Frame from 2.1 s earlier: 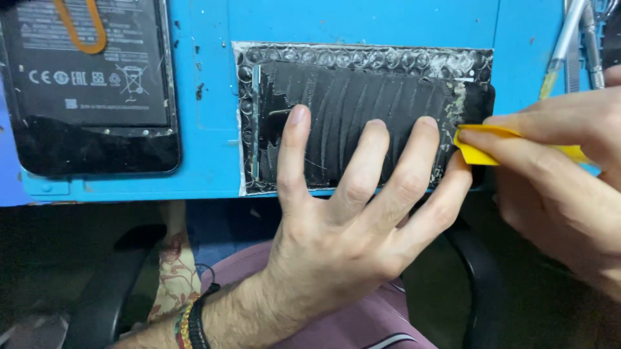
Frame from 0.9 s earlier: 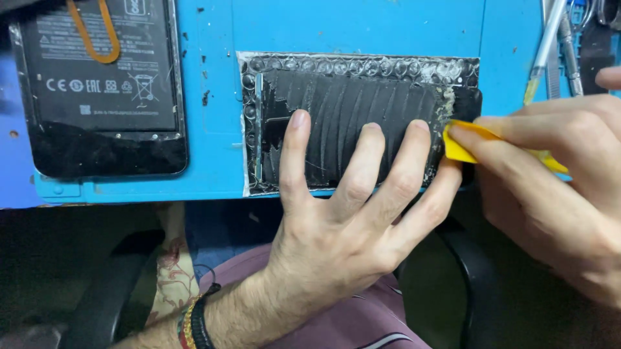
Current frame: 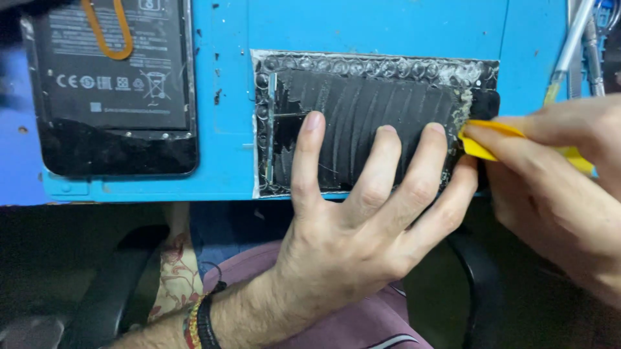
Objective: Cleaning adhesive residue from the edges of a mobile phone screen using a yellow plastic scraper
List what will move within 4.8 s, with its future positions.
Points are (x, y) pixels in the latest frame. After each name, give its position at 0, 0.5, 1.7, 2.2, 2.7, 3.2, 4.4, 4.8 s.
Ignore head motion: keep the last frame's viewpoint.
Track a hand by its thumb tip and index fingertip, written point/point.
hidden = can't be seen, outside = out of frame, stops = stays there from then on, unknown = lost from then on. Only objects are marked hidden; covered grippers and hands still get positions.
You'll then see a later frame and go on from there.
yellow plastic scraper: (503, 132) (503, 131) (502, 127) (496, 124) (501, 116) (505, 116) (505, 125) (500, 107)
right hand: (488, 146)/(472, 125) (489, 147)/(473, 124) (493, 133)/(466, 122) (484, 140)/(461, 120) (487, 139)/(463, 112) (492, 127)/(460, 113) (493, 133)/(469, 120) (478, 120)/(460, 103)

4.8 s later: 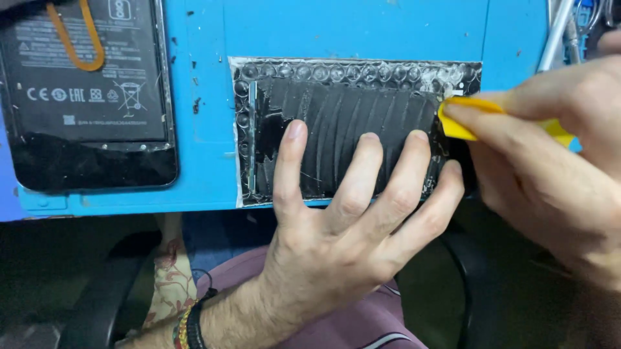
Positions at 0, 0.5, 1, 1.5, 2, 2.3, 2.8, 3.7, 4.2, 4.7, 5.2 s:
yellow plastic scraper: (483, 109) (484, 102) (518, 133) (493, 112) (499, 125) (500, 123) (483, 104) (498, 118) (484, 104) (491, 115) (493, 115)
left hand: (430, 186)/(448, 165) (433, 183)/(448, 162) (443, 176)/(451, 162) (437, 179)/(450, 160) (433, 180)/(450, 160) (433, 177)/(450, 159) (431, 186)/(448, 161) (436, 186)/(452, 163) (433, 186)/(453, 162) (432, 179)/(450, 155) (435, 188)/(453, 162)
right hand: (462, 122)/(443, 105) (471, 112)/(449, 100) (512, 154)/(486, 128) (479, 116)/(461, 110) (485, 137)/(466, 118) (492, 138)/(469, 118) (488, 130)/(459, 118) (488, 136)/(450, 116) (463, 117)/(450, 107) (472, 125)/(452, 114) (471, 132)/(449, 111)

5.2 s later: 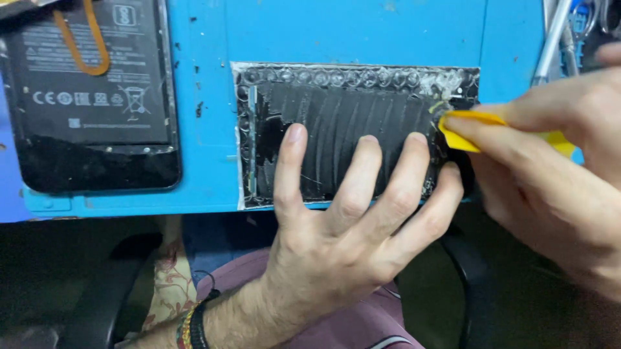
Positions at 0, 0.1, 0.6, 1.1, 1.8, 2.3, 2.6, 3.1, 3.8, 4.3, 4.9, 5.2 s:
yellow plastic scraper: (486, 121) (478, 118) (486, 126) (483, 109) (483, 109) (485, 107) (486, 110) (486, 115) (479, 99) (480, 94) (487, 93) (481, 101)
left hand: (430, 191)/(447, 166) (424, 186)/(443, 162) (430, 187)/(442, 164) (429, 184)/(445, 165) (434, 181)/(442, 163) (434, 178)/(443, 162) (437, 178)/(445, 162) (435, 176)/(443, 161) (430, 179)/(444, 163) (427, 177)/(443, 159) (425, 178)/(441, 161) (429, 182)/(444, 161)
right hand: (465, 137)/(443, 116) (459, 141)/(440, 115) (471, 142)/(442, 122) (466, 121)/(444, 105) (469, 123)/(448, 102) (472, 114)/(450, 104) (480, 114)/(452, 105) (485, 128)/(449, 114) (465, 102)/(444, 100) (464, 108)/(450, 91) (479, 110)/(450, 99) (472, 106)/(443, 100)

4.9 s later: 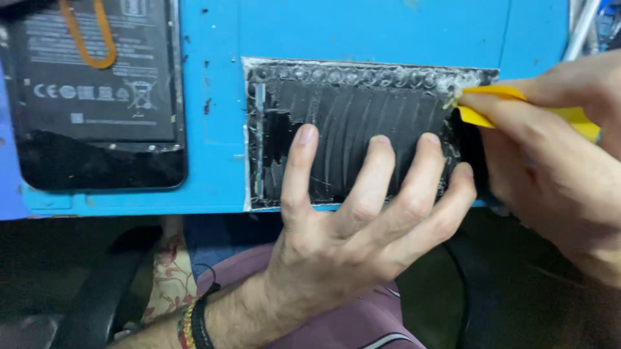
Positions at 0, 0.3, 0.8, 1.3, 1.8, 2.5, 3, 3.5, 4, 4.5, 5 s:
yellow plastic scraper: (506, 96) (499, 104) (499, 102) (497, 110) (503, 116) (497, 109) (493, 112) (492, 115) (502, 114) (505, 111) (513, 111)
right hand: (497, 114)/(466, 101) (490, 109)/(459, 102) (484, 115)/(468, 101) (488, 117)/(461, 105) (489, 123)/(464, 110) (514, 135)/(485, 120) (494, 120)/(465, 100) (496, 123)/(464, 108) (492, 121)/(470, 105) (515, 123)/(472, 99) (511, 119)/(483, 100)

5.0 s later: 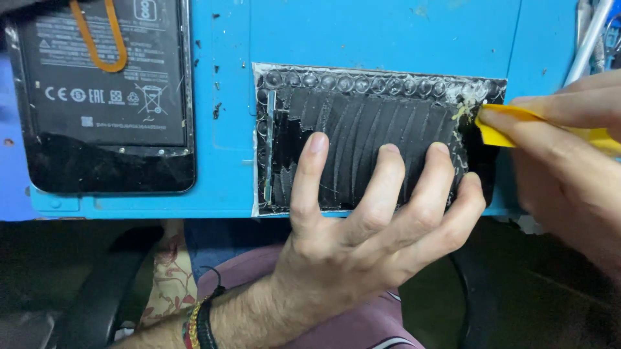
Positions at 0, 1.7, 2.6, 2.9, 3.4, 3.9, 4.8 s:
yellow plastic scraper: (522, 117) (517, 129) (500, 127) (506, 127) (510, 110) (508, 100) (514, 120)
right hand: (520, 124)/(492, 105) (505, 149)/(489, 121) (509, 156)/(482, 133) (496, 142)/(475, 116) (508, 114)/(474, 103) (493, 101)/(459, 97) (511, 127)/(474, 98)

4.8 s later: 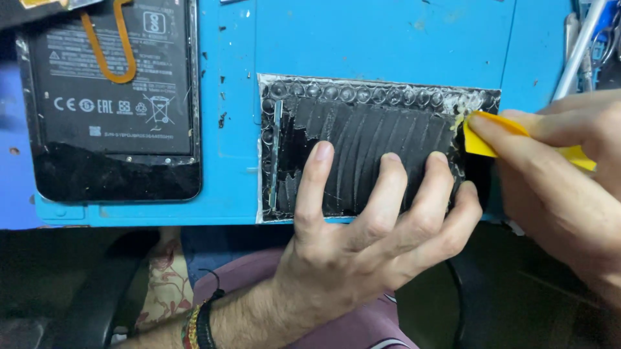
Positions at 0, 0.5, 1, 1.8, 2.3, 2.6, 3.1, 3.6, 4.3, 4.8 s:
yellow plastic scraper: (508, 129) (501, 120) (494, 124) (497, 124) (500, 124) (498, 123) (507, 127) (518, 128) hidden hidden
right hand: (505, 136)/(470, 108) (501, 129)/(472, 104) (505, 129)/(475, 102) (524, 129)/(484, 118) (502, 128)/(472, 118) (504, 125)/(472, 116) (493, 133)/(462, 118) (504, 131)/(472, 118) unknown

